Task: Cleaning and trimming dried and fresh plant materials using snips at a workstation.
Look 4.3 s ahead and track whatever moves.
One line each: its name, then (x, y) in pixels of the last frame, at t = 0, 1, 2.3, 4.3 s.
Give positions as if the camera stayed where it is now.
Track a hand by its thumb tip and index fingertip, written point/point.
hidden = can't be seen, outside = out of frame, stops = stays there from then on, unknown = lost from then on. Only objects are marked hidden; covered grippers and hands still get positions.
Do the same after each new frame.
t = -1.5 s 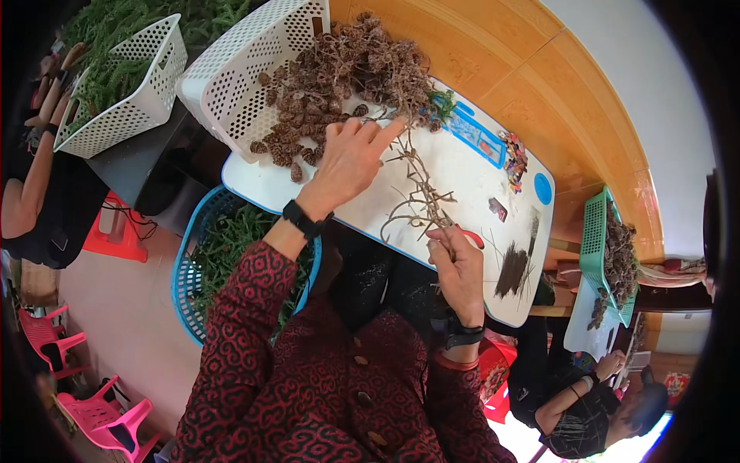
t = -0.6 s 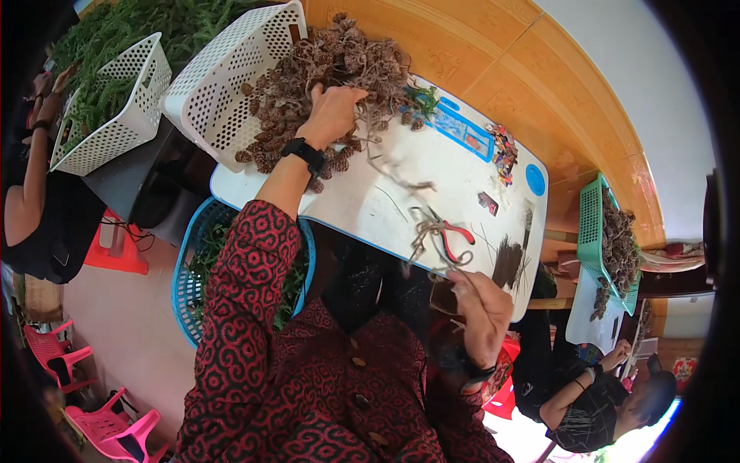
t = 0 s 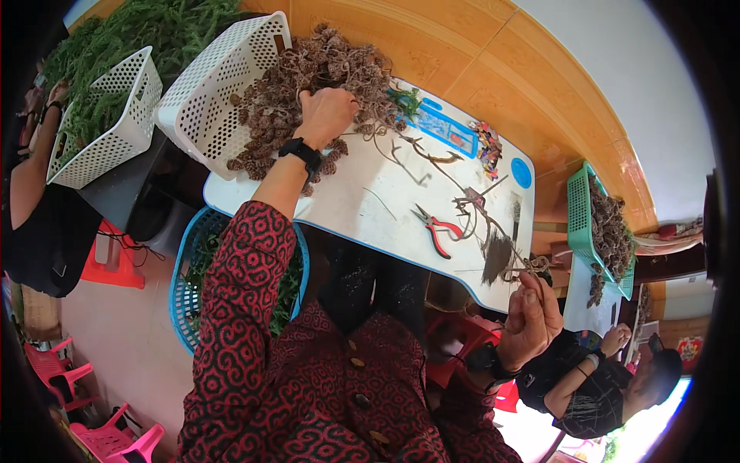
brown branching vine stem: (476, 208) (522, 210) (476, 335) hidden
left hand: (348, 108)/(352, 107) (354, 130)/(365, 81) (370, 113)/(376, 102) (357, 194)/(348, 165)
right hand: (532, 291)/(527, 272) (576, 288)/(569, 268) (516, 354)/(517, 345) (596, 432)/(599, 408)

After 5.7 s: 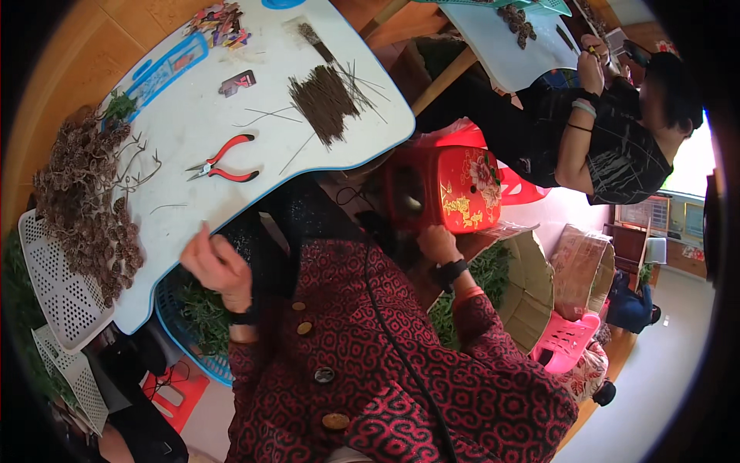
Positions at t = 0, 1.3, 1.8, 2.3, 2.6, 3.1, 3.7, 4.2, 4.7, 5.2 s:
left hand: (210, 238)/(204, 224) (403, 240)/(412, 216) (400, 243)/(407, 200) (400, 245)/(411, 206) (402, 249)/(411, 213) (393, 270)/(409, 244) (417, 271)/(424, 255) (414, 263)/(417, 243) (386, 230)/(390, 227) (390, 233)/(393, 228)
right hand: (419, 236)/(427, 238) (408, 160)/(403, 162) (399, 152)/(390, 154) (410, 162)/(400, 161) (407, 168)/(398, 167) (403, 195)/(397, 194) (455, 269)/(454, 267) (440, 280)/(443, 285) (442, 281)/(459, 305) (442, 266)/(454, 283)

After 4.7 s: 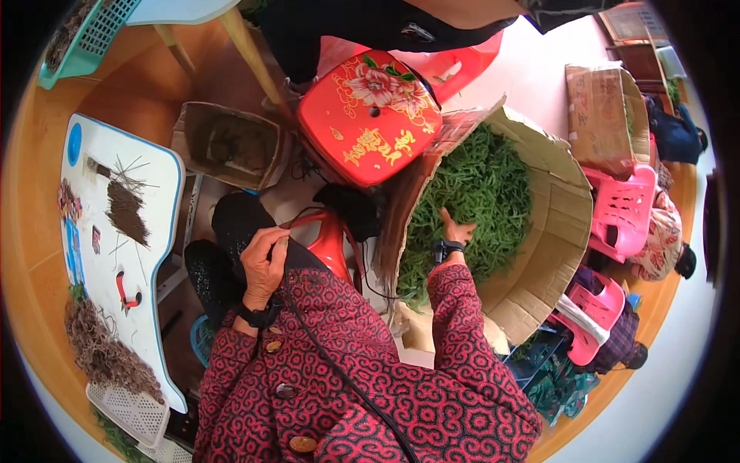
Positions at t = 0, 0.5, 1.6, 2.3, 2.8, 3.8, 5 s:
bunch of green sprigs: hidden hidden hidden (457, 188) (507, 210) (50, 235) (61, 252)
left hand: (283, 240)/(285, 234) (288, 242)/(290, 233) (285, 244)/(286, 233) (289, 239)/(290, 231) (282, 239)/(284, 235) (260, 214)/(284, 201) (264, 222)/(278, 200)
right hand: (440, 211)/(477, 225) (433, 194)/(463, 201) (417, 195)/(439, 198) (441, 199)/(437, 201) (486, 216)/(481, 211) (47, 263)/(39, 245) (49, 263)/(44, 262)

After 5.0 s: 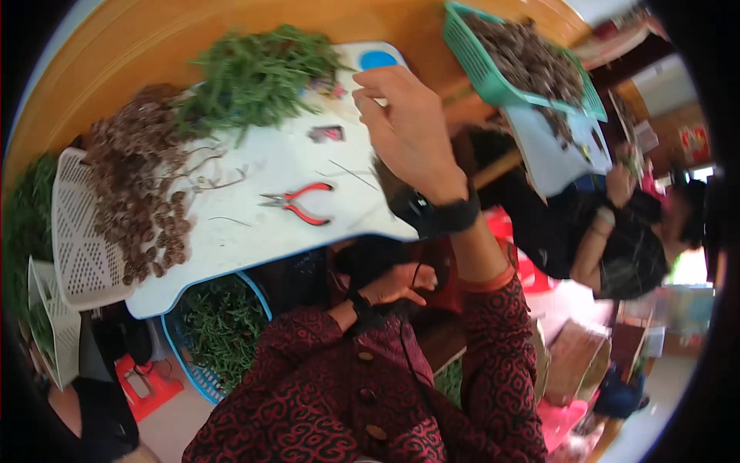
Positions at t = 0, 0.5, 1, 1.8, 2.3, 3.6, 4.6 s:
left hand: (423, 279)/(435, 275) (420, 300)/(426, 292) (409, 286)/(413, 279) (413, 287)/(417, 282) stops
right hand: (374, 101)/(365, 86) (535, 337)/(538, 333) (418, 364)/(419, 387) (420, 343)/(413, 356) (402, 341)/(398, 365) (404, 351)/(396, 351) (440, 370)/(440, 370)

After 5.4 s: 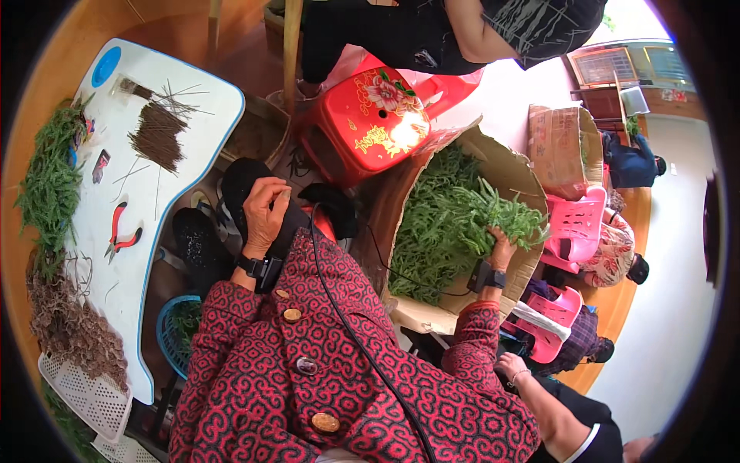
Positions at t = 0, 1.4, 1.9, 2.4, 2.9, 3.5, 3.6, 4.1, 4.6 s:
bunch of green sprigs: (486, 218) outside (50, 185) (35, 186) (44, 199) hidden hidden hidden hidden
left hand: (286, 192)/(288, 189) (295, 190)/(292, 191) (281, 183)/(279, 185) (284, 183)/(282, 188) (279, 185)/(279, 187) (282, 187)/(275, 171) (279, 187)/(273, 171) (278, 192)/(277, 181) (272, 193)/(274, 186)
right hand: (495, 230)/(500, 228) outside (63, 177)/(46, 188) (46, 157)/(29, 179) unknown

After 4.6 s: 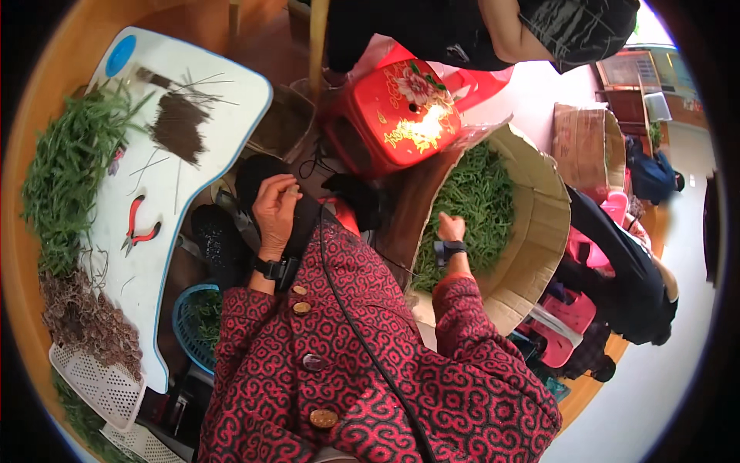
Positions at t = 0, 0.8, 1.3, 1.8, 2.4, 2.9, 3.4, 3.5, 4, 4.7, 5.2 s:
bunch of green sprigs: hidden hidden hidden (488, 195) (44, 165) (60, 199) hidden hidden hidden hidden hidden
left hand: (293, 189)/(296, 183) (298, 193)/(301, 189) (301, 192)/(301, 187) (304, 187)/(305, 188) (300, 181)/(305, 179) (276, 173)/(281, 173) (273, 201)/(263, 194) (274, 205)/(262, 193) (309, 216)/(325, 203) (319, 200)/(327, 191) (325, 214)/(324, 213)
right hand: (436, 215)/(441, 217) (420, 190)/(442, 185) (435, 208)/(434, 208) (515, 199)/(518, 183) (32, 173)/(24, 157) (46, 196)/(22, 194) unknown

